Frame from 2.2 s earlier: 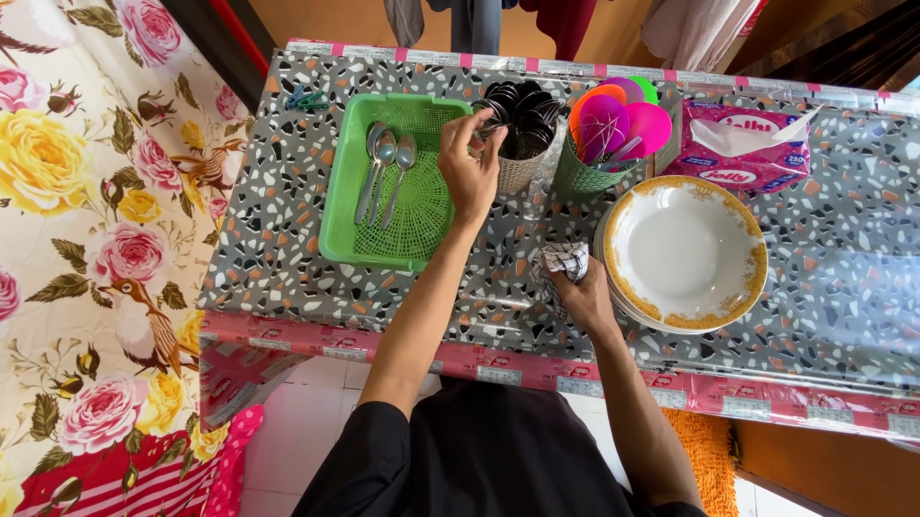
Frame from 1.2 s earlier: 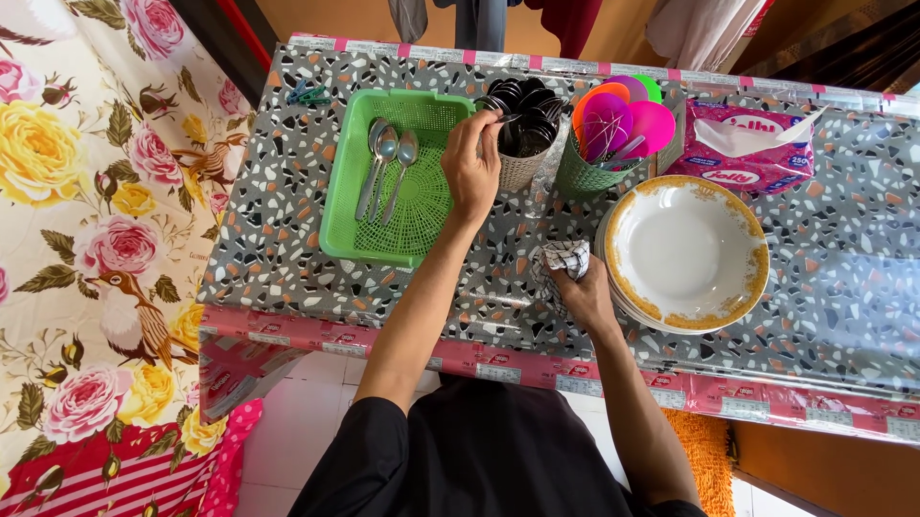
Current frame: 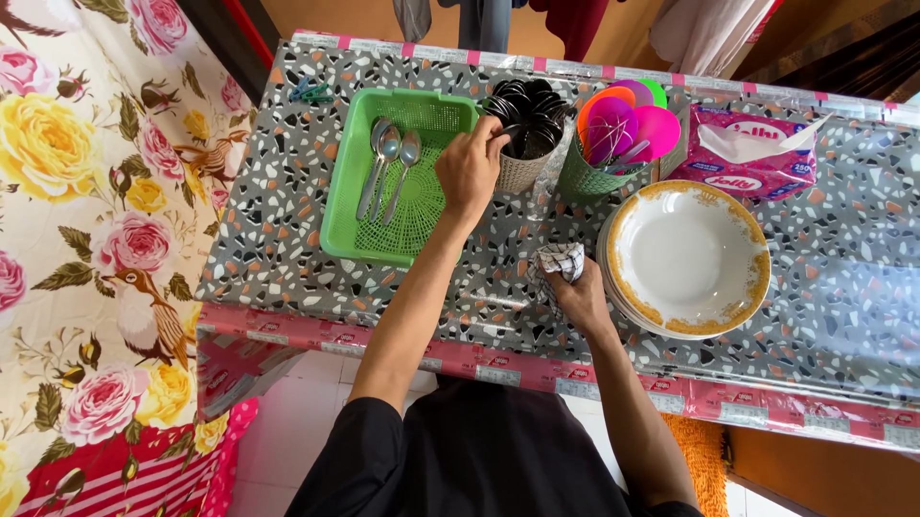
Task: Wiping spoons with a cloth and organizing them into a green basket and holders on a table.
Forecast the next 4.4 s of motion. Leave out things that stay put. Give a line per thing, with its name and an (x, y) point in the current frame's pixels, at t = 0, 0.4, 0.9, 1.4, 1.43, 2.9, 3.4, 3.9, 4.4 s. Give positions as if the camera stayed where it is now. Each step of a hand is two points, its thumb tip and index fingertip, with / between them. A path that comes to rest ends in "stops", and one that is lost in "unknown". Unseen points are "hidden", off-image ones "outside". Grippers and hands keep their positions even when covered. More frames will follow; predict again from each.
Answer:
checkered cloth: (558, 266) (563, 264) (557, 253) (533, 242) (531, 242) (510, 244) (519, 249) (520, 251) (533, 252)
left hand: (506, 137)/(496, 132) (498, 144)/(484, 132) (468, 165)/(460, 158) (436, 177)/(427, 170) (434, 178)/(425, 171) (376, 188)/(374, 184) (373, 175)/(376, 184) stops
right hand: (545, 263)/(549, 278) (548, 262)/(554, 276) (537, 249)/(546, 264) (517, 235)/(522, 251) (514, 235)/(520, 251) (493, 243)/(497, 253) (502, 243)/(508, 257) (503, 245)/(507, 258) (532, 236)/(536, 242)

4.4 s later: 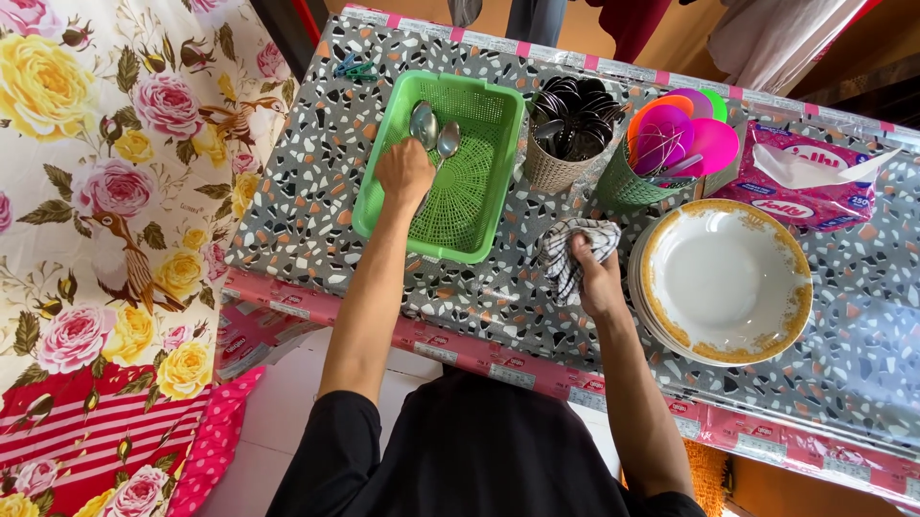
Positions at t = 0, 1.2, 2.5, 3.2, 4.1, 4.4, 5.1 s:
checkered cloth: (575, 250) (583, 244) (598, 231) (594, 237) (611, 213) (617, 215) (638, 204)
metal spoon: (423, 139) (562, 251) (568, 258) (565, 267) (574, 254) (575, 259) (582, 249)
left hand: (422, 157)/(415, 160) (555, 259)/(562, 259) (563, 263)/(565, 267) (568, 261)/(569, 267) (568, 263)/(568, 267) (569, 266)/(569, 270) (561, 273)/(559, 277)
right hand: (576, 233)/(579, 240) (579, 222)/(586, 220) (573, 220)/(576, 216) (567, 218)/(574, 225) (589, 207)/(592, 204) (598, 206)/(596, 206) (624, 201)/(626, 182)

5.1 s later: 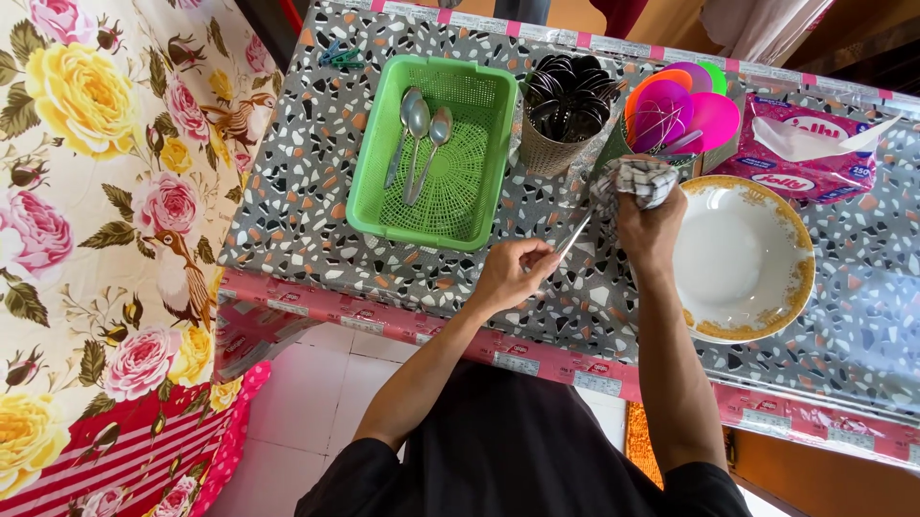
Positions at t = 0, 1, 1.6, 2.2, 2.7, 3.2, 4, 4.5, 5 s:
checkered cloth: (632, 184) (580, 225) (579, 225) (579, 228) (584, 244) stops
metal spoon: (578, 233) (567, 196) (571, 192) (571, 177) (561, 116) (561, 99) (564, 111) (555, 112) (545, 113)
left hand: (558, 259)/(557, 263) (571, 207)/(570, 200) (573, 199)/(571, 200) (575, 184)/(572, 188) (562, 108)/(562, 105) (559, 96)/(557, 84) (544, 84)/(589, 47) (551, 78)/(587, 45) (550, 95)/(567, 62)
right hand: (619, 181)/(620, 162) (561, 224)/(566, 240) (560, 229)/(566, 240) (561, 230)/(567, 243) (567, 247)/(569, 238) stops

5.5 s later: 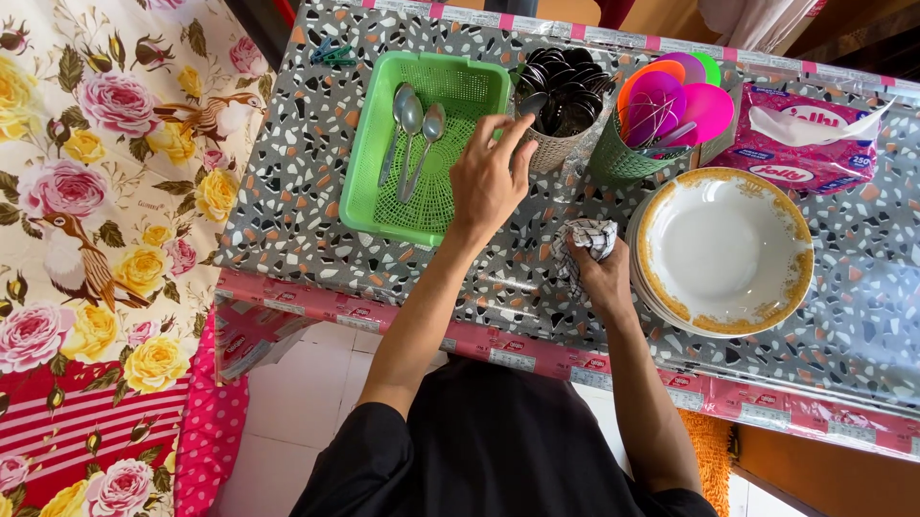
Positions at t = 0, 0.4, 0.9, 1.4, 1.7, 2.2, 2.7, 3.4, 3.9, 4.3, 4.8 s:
checkered cloth: (585, 243) (586, 240) (565, 228) (530, 219) (520, 217) (527, 222) (531, 225) (553, 231) (562, 235) (576, 235) (577, 233)
metal spoon: (408, 146) (408, 146) (408, 146) (408, 146) (408, 146) (411, 144) (410, 143) (414, 134) (448, 139) (549, 211) (567, 233)
left hand: (530, 138)/(531, 118) (518, 183)/(515, 167) (487, 184)/(482, 170) (446, 180)/(439, 168) (423, 180)/(411, 166) (412, 173)/(411, 174) (405, 172)/(407, 170) (410, 167)/(409, 165) (438, 171)/(444, 163) (531, 244)/(540, 230) (545, 267)/(554, 260)
right hand: (567, 233)/(573, 249) (568, 228)/(571, 240) (545, 218)/(549, 228) (511, 212)/(515, 222) (497, 212)/(504, 224) (506, 216)/(512, 226) (512, 218)/(517, 228) (539, 219)/(540, 229) (569, 226)/(558, 199) (585, 223)/(580, 210) (562, 212)/(565, 223)

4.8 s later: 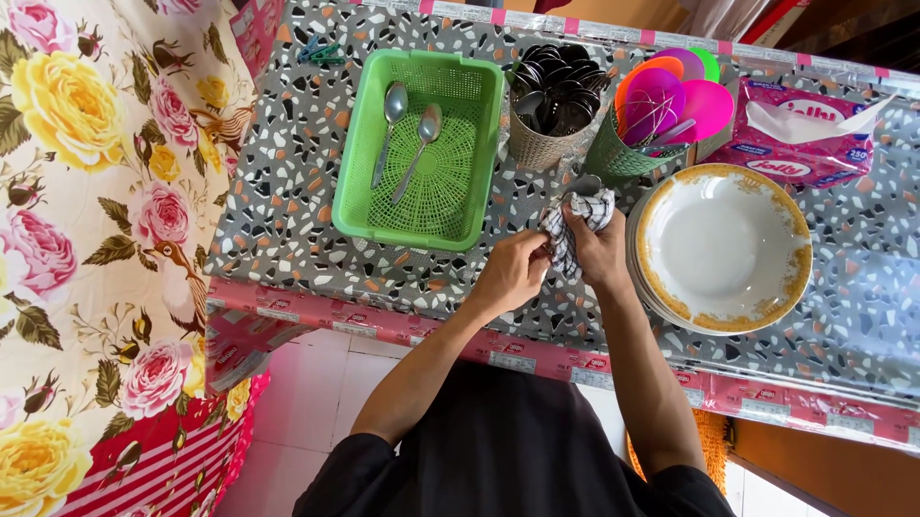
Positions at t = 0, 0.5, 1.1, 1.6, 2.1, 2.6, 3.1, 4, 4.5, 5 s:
checkered cloth: (575, 223) (579, 215) (588, 206) (604, 187) (602, 183) (578, 208) (586, 198) (586, 199) (576, 206) (571, 219)
metal spoon: (563, 223) (561, 230) (558, 245) (561, 242) (562, 239) (557, 232) (558, 235) (558, 236) (560, 225) (561, 201)
left hand: (543, 257)/(551, 250) (550, 247)/(555, 244) (554, 254)/(560, 242) (556, 260)/(559, 247) (554, 262)/(557, 248) (550, 251)/(552, 243) (553, 250)/(557, 238) (553, 248)/(554, 237) (553, 244)/(556, 238) (551, 197)/(546, 190)
right hand: (559, 201)/(562, 212) (558, 197)/(562, 206) (566, 197)/(570, 196) (590, 170)/(590, 179) (582, 181)/(581, 178) (552, 200)/(561, 206) (560, 192)/(566, 192) (565, 185)/(568, 189) (555, 192)/(564, 201) (545, 214)/(550, 216)

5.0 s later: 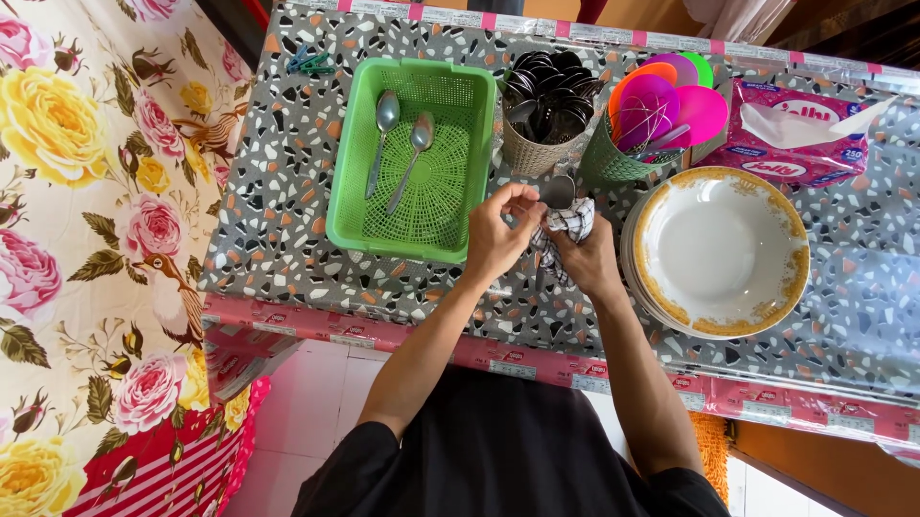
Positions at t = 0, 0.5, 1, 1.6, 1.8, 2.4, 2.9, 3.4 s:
checkered cloth: (565, 227) (560, 238) (584, 238) (531, 253) (526, 255) (525, 254) (527, 253) (551, 262)
metal spoon: (555, 208) (555, 200) (544, 121) (547, 99) (549, 107) (538, 108) (528, 110) (528, 110)
left hand: (545, 204)/(540, 196) (539, 180)/(539, 178) (527, 85)/(523, 81) (535, 98)/(532, 93) (534, 102)/(531, 104) (522, 103)/(517, 108) (511, 134)/(496, 106) (550, 226)/(516, 160)
right hand: (539, 221)/(544, 224) (537, 237)/(541, 238) (567, 248)/(570, 211) (531, 277)/(539, 208) (504, 281)/(531, 215) (521, 276)/(530, 214) (500, 280)/(534, 204) (541, 246)/(582, 187)

